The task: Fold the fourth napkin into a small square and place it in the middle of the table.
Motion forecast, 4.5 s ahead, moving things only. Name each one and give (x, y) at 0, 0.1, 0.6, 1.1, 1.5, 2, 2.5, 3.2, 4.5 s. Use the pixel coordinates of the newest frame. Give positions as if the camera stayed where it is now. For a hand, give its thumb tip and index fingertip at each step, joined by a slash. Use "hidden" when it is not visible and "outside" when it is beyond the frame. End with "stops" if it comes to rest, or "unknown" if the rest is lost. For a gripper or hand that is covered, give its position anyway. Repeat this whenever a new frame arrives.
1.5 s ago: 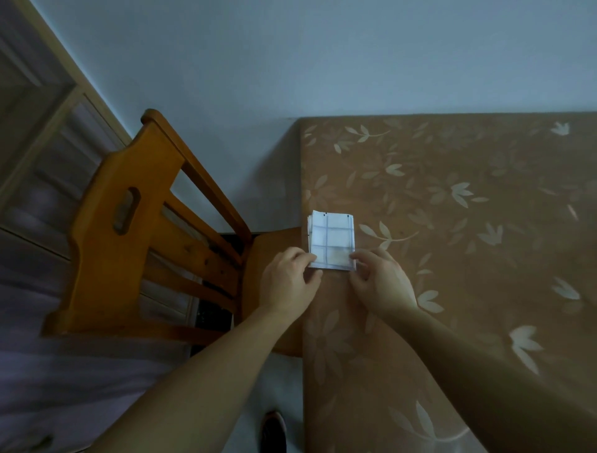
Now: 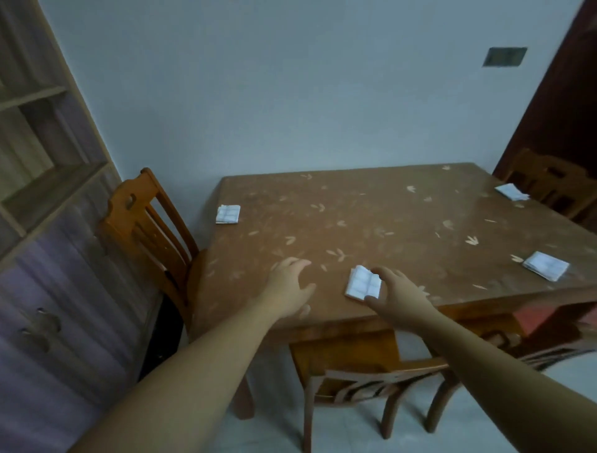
white checked folded napkin: (364, 283) (364, 283) (364, 283) (364, 283) (358, 282) (353, 274) (352, 273) (357, 293) (358, 290)
left hand: (315, 279)/(309, 258) (342, 286)/(336, 263) (357, 284)/(355, 271) (352, 291)/(343, 284) (353, 291)/(344, 290) (360, 287)/(355, 285) (347, 272)/(340, 280) (349, 303)/(350, 283) (348, 298)/(341, 279)
right hand: (363, 295)/(371, 266) (392, 299)/(399, 271) (405, 288)/(407, 271) (381, 296)/(382, 298) (371, 288)/(367, 282) (369, 275)/(368, 278) (366, 277)/(360, 272) (368, 303)/(359, 287) (365, 296)/(366, 278)

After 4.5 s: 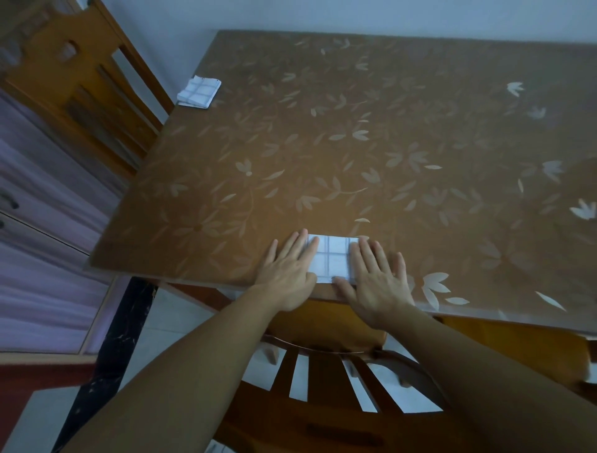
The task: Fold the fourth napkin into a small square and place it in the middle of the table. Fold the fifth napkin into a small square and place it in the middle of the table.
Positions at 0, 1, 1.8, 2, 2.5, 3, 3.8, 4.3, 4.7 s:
left hand: (311, 267)/(315, 233) (410, 299)/(409, 261) unknown
right hand: (337, 273)/(355, 241) (546, 363)/(559, 305) unknown

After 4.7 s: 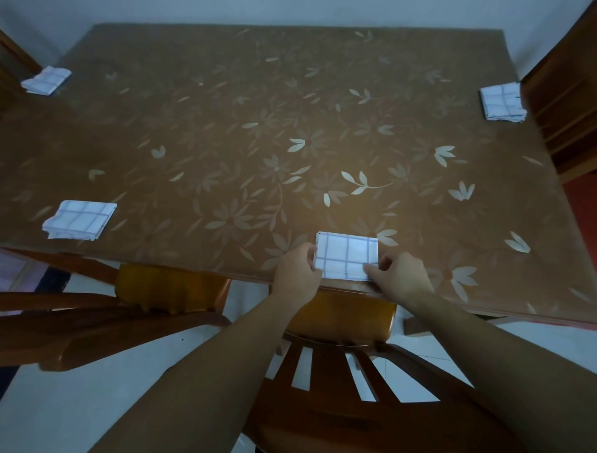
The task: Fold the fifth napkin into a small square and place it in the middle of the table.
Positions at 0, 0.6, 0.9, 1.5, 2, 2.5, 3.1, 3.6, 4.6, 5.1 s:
left hand: (318, 266)/(317, 249) (337, 257)/(343, 229) (333, 265)/(337, 235) (404, 242)/(400, 218) (561, 402)/(542, 349) outside outside outside (549, 87)/(527, 101) (521, 114)/(520, 120)
right hand: (365, 265)/(376, 275) (365, 266)/(364, 241) (364, 270)/(366, 243) (469, 261)/(482, 223) outside outside outside outside (532, 62)/(521, 67) (509, 82)/(515, 87)

